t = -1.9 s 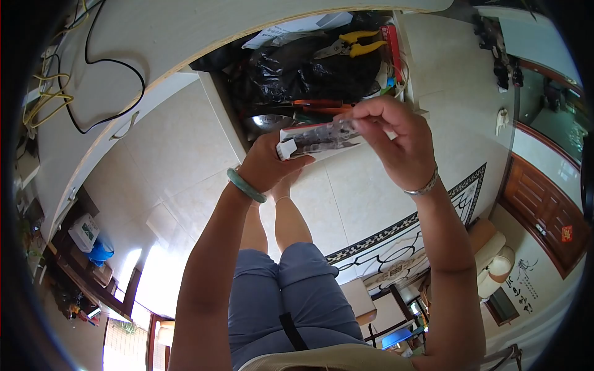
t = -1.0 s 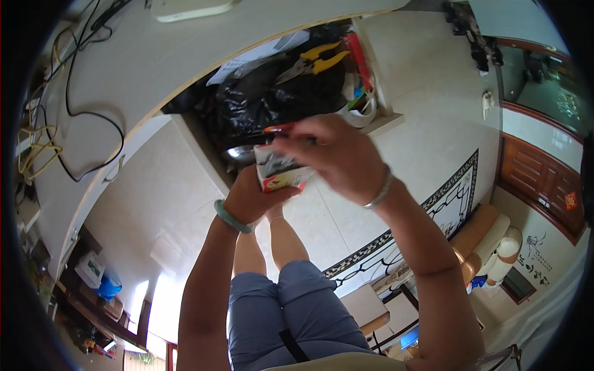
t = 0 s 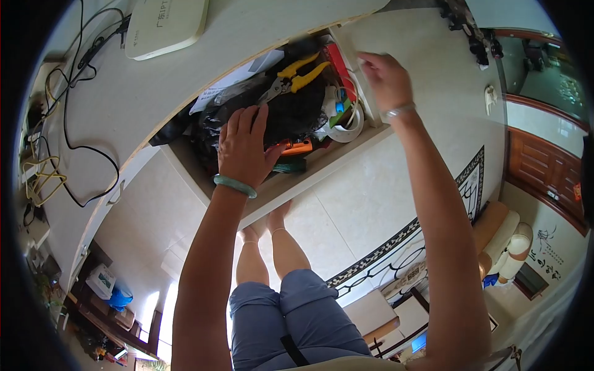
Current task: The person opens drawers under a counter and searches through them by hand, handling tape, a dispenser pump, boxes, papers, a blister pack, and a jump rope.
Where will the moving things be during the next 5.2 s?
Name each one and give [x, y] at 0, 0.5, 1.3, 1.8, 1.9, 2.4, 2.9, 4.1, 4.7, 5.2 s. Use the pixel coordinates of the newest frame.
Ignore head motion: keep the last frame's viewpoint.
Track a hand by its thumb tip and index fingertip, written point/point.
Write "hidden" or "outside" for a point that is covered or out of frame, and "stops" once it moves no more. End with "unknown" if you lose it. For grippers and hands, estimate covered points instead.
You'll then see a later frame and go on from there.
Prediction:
red and white carton: [340, 67] [348, 62] [376, 82] hidden hidden hidden hidden hidden hidden hidden
folded printed paper sheets: [237, 79] [237, 79] [237, 79] [237, 79] [237, 79] [237, 79] [237, 79] [277, 99] [262, 114] [262, 114]
black plastic bag: [283, 111] [283, 111] [283, 111] [283, 111] [283, 111] [283, 111] [266, 116] [285, 128] [268, 137] [268, 137]
dark gray cloth pouch: [170, 132] [170, 132] [170, 132] [170, 132] [170, 132] [170, 132] [170, 132] [191, 119] [217, 123] [205, 130]
left hand: [278, 147]/[265, 106] [262, 150]/[247, 114] [261, 148]/[248, 114] [262, 147]/[248, 114] [263, 148]/[249, 116] [242, 127]/[198, 97] [230, 123]/[207, 99] [236, 135]/[220, 99] [233, 146]/[223, 119] [230, 153]/[222, 128]
right hand: [365, 67]/[364, 55] [352, 76]/[356, 72] [400, 100]/[412, 94] [345, 71]/[353, 56] [298, 74]/[301, 53] [273, 72]/[283, 44] [291, 98]/[283, 77] [329, 106]/[321, 91] [266, 92]/[254, 69] [258, 91]/[263, 89]

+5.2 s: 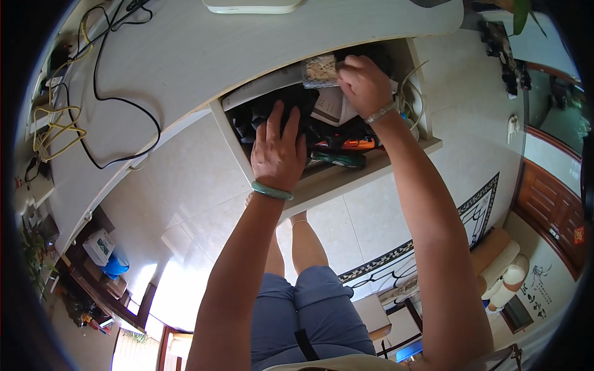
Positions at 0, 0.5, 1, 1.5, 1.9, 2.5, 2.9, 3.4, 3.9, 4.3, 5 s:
white booklet with red logo: [262, 89] [329, 66] [312, 98] [300, 101] [269, 148] [265, 166] [258, 171] [235, 180] [456, 134] hidden hidden
folded printed paper sheets: [332, 107] [320, 94] [345, 73] [355, 77] [328, 85] [333, 92] [339, 119] [296, 183] [477, 147] [416, 73] [416, 73]
strip of clear granule sachets: [321, 70] [394, 84] [381, 116] [401, 111] [401, 64] [397, 61] [397, 61] [397, 61] [397, 61] [397, 61] [505, 171]
dark gray cloth pouch: [274, 107] [281, 120] [302, 108] stops
left hand: [296, 137]/[295, 109] [284, 143]/[278, 116] [274, 132]/[280, 126] [293, 128]/[299, 125] [257, 179]/[263, 170] [247, 197]/[254, 187] [248, 197]/[252, 185] [295, 208]/[287, 188] [366, 219]/[367, 190] [347, 211]/[346, 192] [377, 223]/[389, 183]
right hand: [336, 81]/[342, 80] [404, 92]/[398, 86] [385, 145]/[381, 137] [386, 131]/[383, 123] [407, 76]/[413, 74] [383, 131]/[390, 131] [358, 191]/[363, 191] [351, 198]/[362, 168] [487, 161]/[483, 150] [433, 74]/[440, 68] [548, 197]/[534, 161]

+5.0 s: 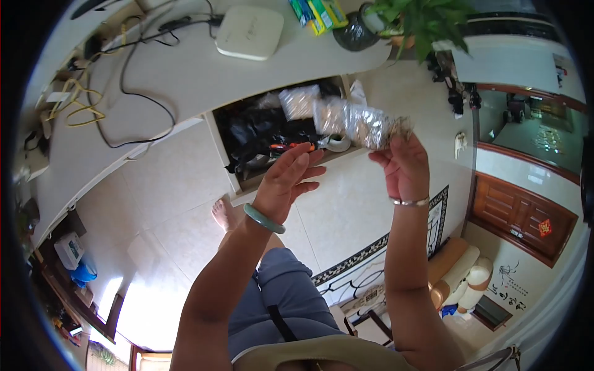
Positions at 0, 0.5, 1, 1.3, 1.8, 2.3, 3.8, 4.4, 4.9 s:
strip of clear granule sachets: [339, 117] outside hidden hidden hidden hidden hidden hidden hidden
left hand: [302, 159]/[311, 148] [146, 332]/[175, 333] unknown
right hand: [397, 136]/[388, 124] [515, 318]/[515, 288] unknown

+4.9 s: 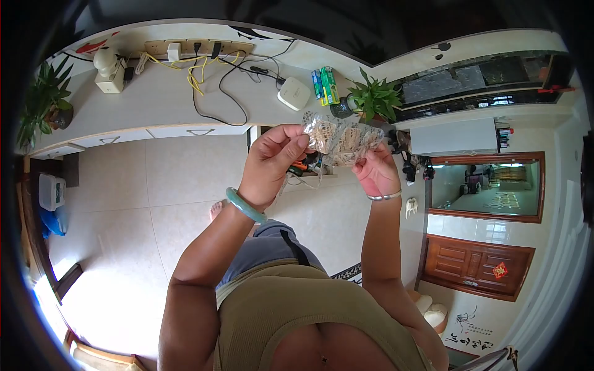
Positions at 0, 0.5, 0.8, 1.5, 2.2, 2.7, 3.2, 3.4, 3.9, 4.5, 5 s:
strip of clear granule sachets: [332, 144] [333, 142] [351, 116] [257, 155] [249, 96] stops
clear plastic bag with white rings: hidden hidden hidden [313, 127] [293, 134] [318, 135] [315, 138] [314, 143] [309, 141] stops
black plastic bag: hidden hidden hidden [317, 141] [317, 141] [333, 129] [329, 137] [328, 139] [327, 143] [327, 143] [314, 139]
left hand: [302, 140]/[310, 133] [301, 133]/[305, 120] [286, 129]/[296, 132] [275, 150]/[273, 148] [263, 100]/[256, 93] [287, 159]/[290, 143] [292, 157]/[291, 143] [297, 153]/[292, 140] [300, 151]/[299, 144] [298, 151]/[297, 151] [296, 154]/[295, 153]
right hand: [371, 153]/[366, 136] [377, 149]/[373, 133] [371, 135]/[372, 123] [319, 171]/[317, 166] [294, 140]/[296, 137] [319, 141]/[319, 140] [322, 144]/[318, 142] [318, 152]/[317, 149] [308, 153]/[307, 151] [321, 144]/[324, 135] [312, 148]/[316, 139]

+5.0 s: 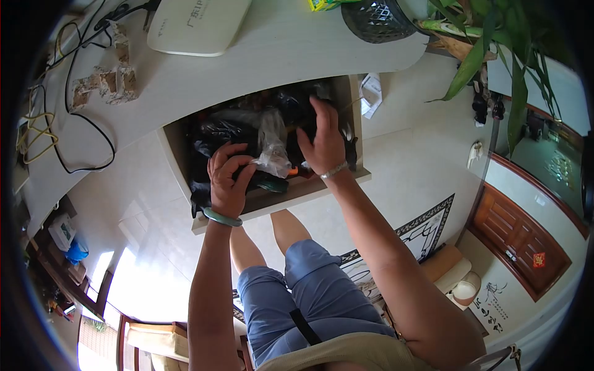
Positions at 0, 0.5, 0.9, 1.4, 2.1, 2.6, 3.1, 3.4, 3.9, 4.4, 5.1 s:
clear plastic bag with white rings: [272, 148] [261, 151] [232, 140] [207, 140] [193, 141] [204, 146] [189, 154] [183, 200] [167, 198] [175, 187] [225, 131]
black plastic bag: [302, 109] [305, 141] [289, 156] [283, 162] [261, 149] [261, 149] [261, 149] [266, 145] [234, 158] stops
left hand: [253, 167]/[251, 162] [238, 168]/[238, 162] [203, 160]/[209, 156] [161, 165]/[167, 145] [179, 165]/[178, 156] [207, 167]/[196, 149] [167, 176]/[176, 159] [145, 232]/[142, 207] [184, 240]/[189, 232] [263, 214]/[254, 185] [189, 155]/[187, 131]
right hand: [299, 133]/[307, 107] [303, 161]/[306, 138] [312, 173]/[311, 152] [311, 184]/[309, 168] [275, 134]/[278, 111] [231, 153]/[232, 140] [247, 155]/[243, 124] [267, 181]/[259, 162] [281, 169]/[275, 146] [267, 196]/[263, 165] [320, 115]/[316, 93]

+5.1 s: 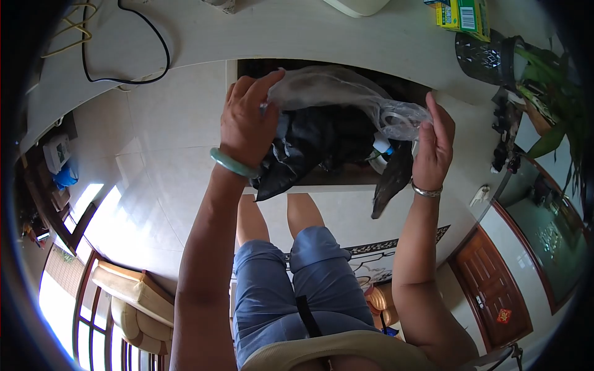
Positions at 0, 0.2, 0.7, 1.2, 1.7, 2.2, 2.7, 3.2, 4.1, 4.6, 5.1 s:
clear plastic bag with white rings: [343, 95] [340, 93] [317, 109] [304, 128] [284, 136] [280, 151] [277, 153] [276, 155] [275, 161] stops
black plastic bag: [353, 134] [353, 134] [353, 134] [381, 142] [396, 124] [393, 115] stops
thin-framed eyeglasses: hidden hidden hidden hidden hidden [340, 118] [319, 82] hidden hidden [298, 142] [294, 114]
left hand: [268, 103]/[279, 75] [258, 105]/[271, 81] [309, 153]/[321, 118] [297, 157]/[313, 129] [312, 150]/[326, 121] [310, 158]/[317, 112] [312, 156]/[309, 110] [316, 153]/[304, 102] [322, 158]/[306, 118] [325, 154]/[313, 116] [322, 150]/[313, 119]
right hand: [427, 120]/[429, 99] [428, 120]/[433, 98] [328, 155]/[327, 141] [356, 134]/[361, 120] [349, 88]/[367, 71] [356, 158]/[356, 156] [313, 91]/[310, 74] [333, 93]/[330, 89] [303, 77]/[298, 84] [329, 151]/[319, 148] [311, 124]/[298, 95]

